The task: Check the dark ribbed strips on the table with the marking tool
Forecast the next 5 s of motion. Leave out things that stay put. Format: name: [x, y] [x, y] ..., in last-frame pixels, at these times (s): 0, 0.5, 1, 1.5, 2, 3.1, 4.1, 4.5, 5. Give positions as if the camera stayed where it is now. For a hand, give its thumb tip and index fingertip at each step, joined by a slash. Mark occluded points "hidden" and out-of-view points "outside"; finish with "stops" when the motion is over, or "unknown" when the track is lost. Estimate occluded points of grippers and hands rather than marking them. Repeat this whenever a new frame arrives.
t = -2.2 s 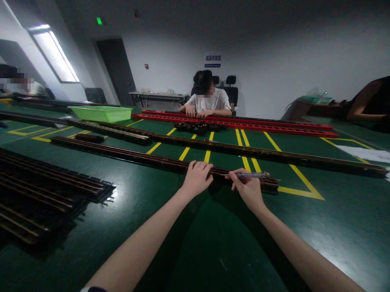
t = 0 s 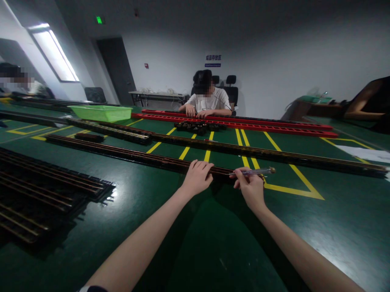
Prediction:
long dark ribbed strip: [155, 161] [154, 161] [153, 160] [148, 159] [147, 159] [145, 158] [140, 157] stops
left hand: [211, 173]/[214, 166] [212, 173]/[213, 166] [212, 172]/[213, 166] [208, 172]/[214, 165] [203, 171]/[213, 165] [213, 173]/[213, 166] [205, 171]/[212, 165] stops

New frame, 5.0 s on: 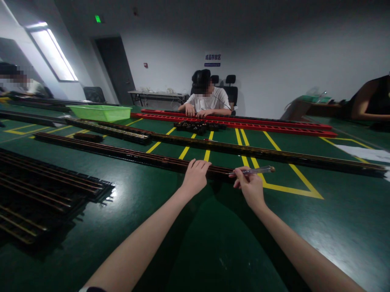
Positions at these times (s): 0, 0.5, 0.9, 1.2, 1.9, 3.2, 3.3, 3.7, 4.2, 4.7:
long dark ribbed strip: [138, 157] [137, 156] [137, 156] [137, 157] [137, 157] [132, 156] [133, 156] [133, 155] [130, 155] [129, 154]
clear pen-like marking tool: [253, 171] [254, 171] [254, 171] [254, 171] [255, 171] [257, 171] [259, 171] [261, 172] [255, 178] [227, 183]
left hand: [202, 170]/[212, 164] [213, 173]/[211, 164] [213, 172]/[211, 165] [213, 173]/[211, 165] [212, 172]/[211, 165] [207, 171]/[212, 165] stops
right hand: [235, 168]/[233, 174] [235, 168]/[233, 174] [235, 167]/[233, 174] [235, 168]/[233, 173] [235, 167]/[233, 174] [239, 167]/[237, 174] [239, 167]/[238, 173] [243, 166]/[241, 172] [238, 167]/[238, 170] [221, 179]/[224, 176]

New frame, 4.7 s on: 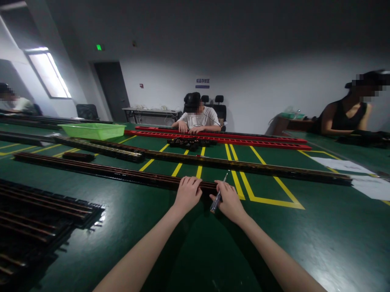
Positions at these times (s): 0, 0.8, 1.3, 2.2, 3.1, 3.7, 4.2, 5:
long dark ribbed strip: [122, 174] [127, 176] [132, 177] [141, 177] [150, 179] [154, 179] [165, 181] [174, 184]
clear pen-like marking tool: [218, 198] [221, 192] [223, 193] [225, 194] [222, 196] stops
left hand: [198, 187]/[202, 182] [197, 190]/[203, 181] [195, 187]/[196, 177] [188, 184]/[193, 176] stops
right hand: [212, 194]/[214, 191] [220, 193]/[222, 188] [224, 192]/[222, 190] [228, 196]/[224, 189] [228, 194]/[219, 189] [219, 192]/[219, 190] [227, 194]/[222, 185] [226, 194]/[221, 192]

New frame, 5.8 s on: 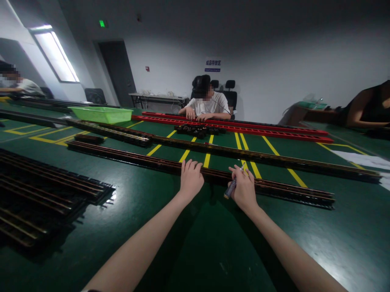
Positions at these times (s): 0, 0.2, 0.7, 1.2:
long dark ribbed strip: [194, 173] [193, 172] [203, 175] [213, 177]

